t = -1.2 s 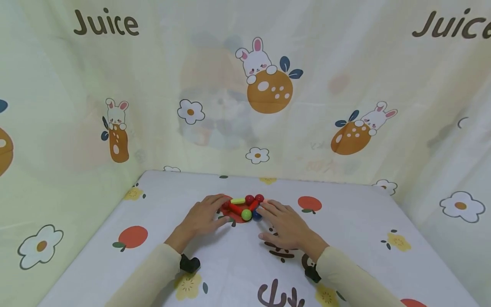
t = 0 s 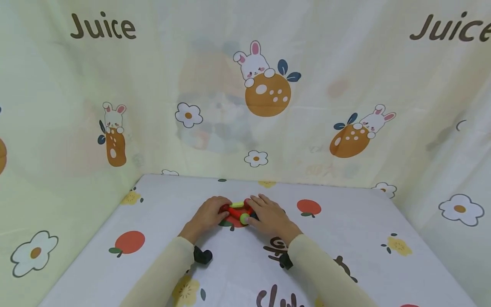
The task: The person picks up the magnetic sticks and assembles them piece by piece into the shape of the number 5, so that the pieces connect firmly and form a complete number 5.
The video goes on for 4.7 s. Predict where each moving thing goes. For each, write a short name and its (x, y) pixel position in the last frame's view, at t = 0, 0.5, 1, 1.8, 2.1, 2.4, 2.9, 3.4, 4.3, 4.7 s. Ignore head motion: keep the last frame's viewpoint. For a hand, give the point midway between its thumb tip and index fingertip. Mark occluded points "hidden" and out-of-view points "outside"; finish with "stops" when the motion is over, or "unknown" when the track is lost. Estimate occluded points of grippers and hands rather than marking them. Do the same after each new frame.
red magnetic ball: (225, 208) (224, 209) (223, 209) (220, 208) (219, 210) (220, 214) (228, 223) (236, 229) (257, 241) (264, 246)
left hand: (239, 208) (239, 207) (239, 207) (237, 207) (237, 209) (237, 215) (241, 223) (250, 228) (268, 239) (276, 244)
right hand: (253, 208) (251, 207) (251, 207) (255, 208) (258, 209) (258, 210) (260, 213) (266, 214) (282, 210) (286, 209)

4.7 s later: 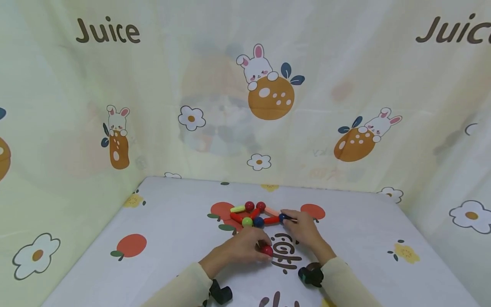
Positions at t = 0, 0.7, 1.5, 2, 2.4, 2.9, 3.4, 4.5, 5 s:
left hand: (279, 250) (280, 251) (281, 252) (281, 250) (281, 243) (271, 227) (260, 212) (253, 206) (253, 207)

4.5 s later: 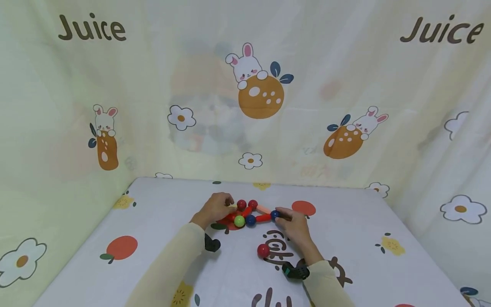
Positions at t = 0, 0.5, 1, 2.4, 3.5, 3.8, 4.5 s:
yellow-green magnetic stick: (232, 206) (232, 206) (231, 206) (222, 204) (235, 219) (238, 228) (246, 245)
left hand: (245, 205) (245, 205) (244, 206) (236, 201) (249, 218) (253, 227) (260, 244)

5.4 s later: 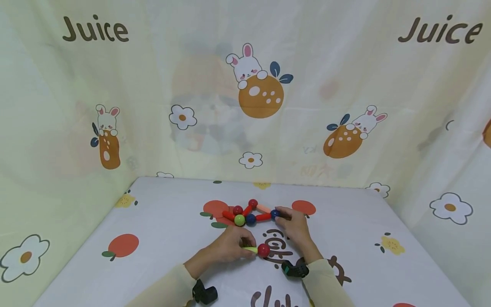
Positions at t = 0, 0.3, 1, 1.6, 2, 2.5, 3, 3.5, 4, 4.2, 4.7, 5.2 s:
red magnetic ball: (238, 210) (238, 210) (238, 210) (238, 210) (238, 210) (238, 210) (237, 208) (237, 207) (236, 206) (234, 204) (229, 199) (228, 200)
left hand: (264, 248) (264, 248) (265, 243) (259, 225) (256, 208) (253, 202) (252, 203) (251, 206) (251, 204) (251, 201) (247, 198) (246, 199)

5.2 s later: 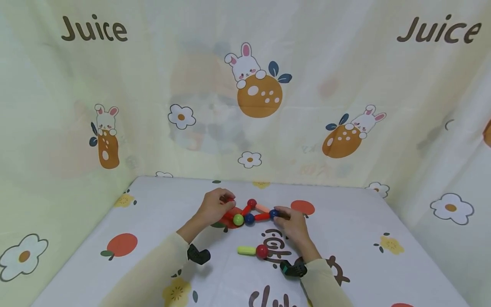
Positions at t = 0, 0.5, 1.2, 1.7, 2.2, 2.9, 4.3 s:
red magnetic ball: (226, 200) (227, 217) (230, 246) stops
left hand: (244, 199) (244, 216) (245, 244) (247, 246) (252, 249) (253, 249) (244, 220)

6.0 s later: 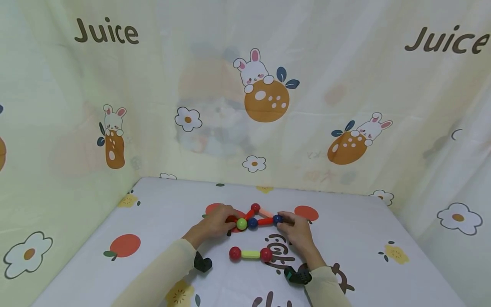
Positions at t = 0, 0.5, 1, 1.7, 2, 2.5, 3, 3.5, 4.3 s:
red magnetic stick: (231, 219) (231, 219) (225, 217) (221, 224) (221, 227) (224, 247) (227, 257) (228, 264) (231, 267)
left hand: (248, 220) (247, 219) (241, 216) (236, 224) (236, 227) (238, 239) (240, 246) (241, 252) (243, 251)

